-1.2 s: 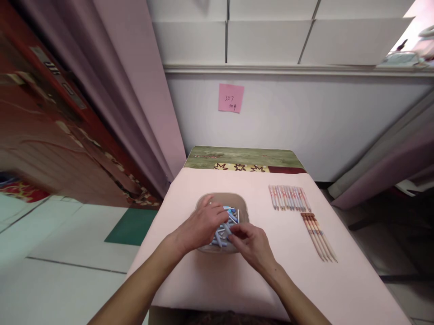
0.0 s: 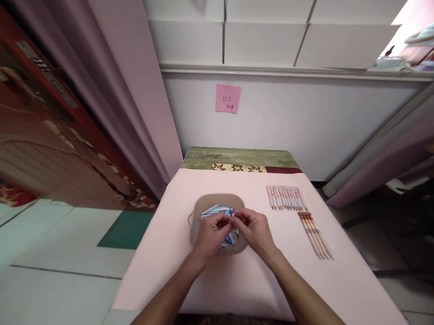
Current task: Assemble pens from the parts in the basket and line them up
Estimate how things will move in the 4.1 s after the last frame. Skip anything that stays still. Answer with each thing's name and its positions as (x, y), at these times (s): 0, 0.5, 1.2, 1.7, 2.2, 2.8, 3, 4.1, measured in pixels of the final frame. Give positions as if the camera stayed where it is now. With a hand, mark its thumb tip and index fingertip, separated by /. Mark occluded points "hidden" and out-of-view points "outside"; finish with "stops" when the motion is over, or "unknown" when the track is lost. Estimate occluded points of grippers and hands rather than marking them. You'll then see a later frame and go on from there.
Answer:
light blue pen barrel: (233, 217) (230, 226) (236, 223) (237, 205) stops
left hand: (236, 223)/(236, 224) (232, 236)/(235, 228) (232, 233)/(231, 226) (204, 228)/(207, 225) (205, 228)/(207, 226) (196, 221)/(197, 218) (203, 217)/(206, 218) (209, 210)/(211, 211)
right hand: (234, 218)/(233, 219) (234, 226)/(233, 229) (239, 224)/(237, 224) (243, 200)/(243, 201) (243, 203)/(242, 203) (253, 205)/(256, 197) (258, 213)/(259, 205) (265, 221)/(262, 219)

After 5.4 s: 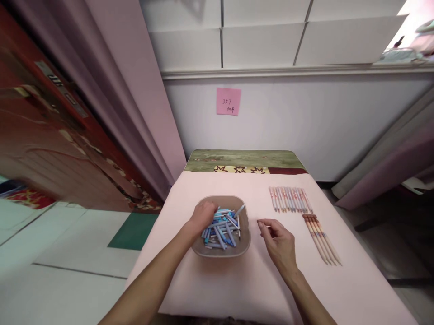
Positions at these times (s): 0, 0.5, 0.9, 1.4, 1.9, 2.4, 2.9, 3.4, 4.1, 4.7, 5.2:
pen top with turquoise end: hidden hidden (218, 209) (207, 214) (196, 226) (192, 230) (176, 224) (189, 221) (187, 223) (187, 215) (215, 223)
right hand: (261, 224)/(259, 225) (260, 224)/(257, 224) (255, 226)/(253, 225) (263, 230)/(257, 229) (263, 316)/(256, 305) (235, 305)/(223, 295) (237, 261)/(229, 254) (217, 236)/(217, 237) (214, 233)/(215, 237) (224, 223)/(222, 226) (228, 239)/(231, 250)

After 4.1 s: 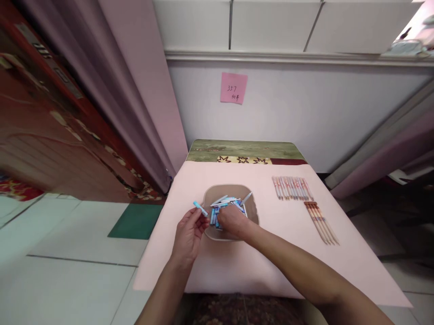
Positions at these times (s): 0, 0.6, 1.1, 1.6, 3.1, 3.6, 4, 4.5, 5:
pen top with turquoise end: (201, 209) (200, 201) (227, 208) (230, 216) (237, 220) (236, 216) (237, 218) (232, 217) (229, 217)
left hand: (202, 210)/(202, 211) (203, 203)/(203, 203) (228, 210)/(229, 206) (232, 217)/(232, 214) (238, 224)/(234, 216) (232, 224)/(230, 219) (236, 220)/(234, 214) (228, 215)/(228, 216) (224, 217)/(226, 213)
right hand: (223, 219)/(223, 222) (235, 208)/(233, 212) (243, 221)/(245, 232) (239, 223)/(242, 235) (250, 225)/(247, 219) (248, 214)/(245, 212) (246, 215)/(245, 212) (242, 217)/(241, 213) (232, 223)/(232, 213)

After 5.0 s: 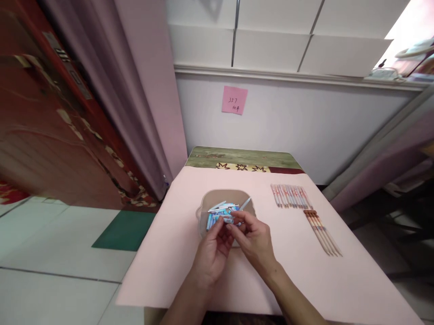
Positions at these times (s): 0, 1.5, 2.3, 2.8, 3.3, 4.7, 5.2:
pen top with turquoise end: (228, 219) (200, 211) (199, 210) (199, 209) (198, 209) (238, 205) (220, 202)
left hand: (223, 219)/(225, 216) (197, 209)/(199, 208) (196, 209)/(198, 208) (196, 208)/(198, 207) (195, 208)/(197, 206) (237, 203)/(237, 207) (217, 201)/(219, 201)
right hand: (232, 225)/(232, 214) (235, 233)/(233, 235) (227, 213)/(225, 214) (220, 209)/(220, 211) (216, 212)/(215, 215) (245, 210)/(246, 208) (246, 202)/(247, 208)

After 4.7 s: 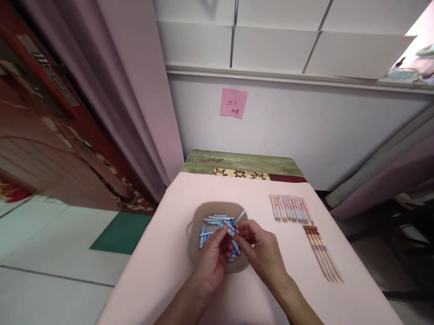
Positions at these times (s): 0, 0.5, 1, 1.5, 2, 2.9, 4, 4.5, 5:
pen top with turquoise end: (229, 228) (211, 222) (191, 219) (190, 221) (187, 222) (197, 224) (215, 229) stops
left hand: (228, 226)/(229, 229) (208, 221)/(210, 222) (189, 217)/(190, 218) (189, 219)/(188, 220) (186, 219)/(187, 221) (195, 222)/(197, 223) (213, 228)/(214, 230) stops
right hand: (236, 237)/(237, 234) (238, 226)/(240, 231) (225, 234)/(221, 237) (222, 229)/(220, 229) (213, 232)/(212, 231) (217, 230)/(215, 231) (255, 219)/(256, 221) (246, 208)/(245, 207) (236, 217)/(235, 217)

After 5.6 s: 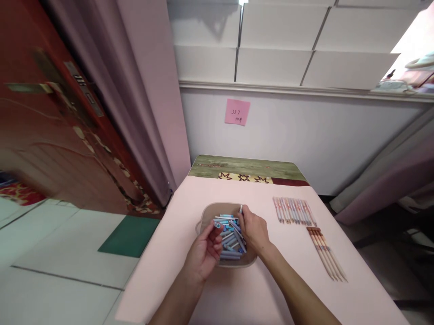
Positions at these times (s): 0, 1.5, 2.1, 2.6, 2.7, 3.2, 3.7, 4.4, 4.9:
light blue pen barrel: (241, 210) (237, 235) (256, 253) (258, 282) (260, 285) (259, 296) (253, 295) (255, 300) (250, 296)
pen top with turquoise end: (217, 225) (217, 221) (228, 235) (227, 256) (228, 258) (232, 264) (231, 266) (234, 266) (236, 265)
left hand: (215, 224)/(216, 225) (222, 220)/(223, 225) (239, 239)/(236, 236) (241, 263)/(237, 255) (242, 266)/(238, 257) (245, 275)/(237, 259) (246, 277)/(242, 271) (249, 281)/(246, 275) (249, 279)/(249, 278)
right hand: (240, 214)/(241, 215) (242, 242)/(238, 240) (255, 253)/(255, 250) (256, 285)/(258, 272) (260, 289)/(260, 283) (258, 298)/(257, 298) (254, 299)/(252, 299) (251, 303)/(248, 298) (255, 301)/(243, 308)

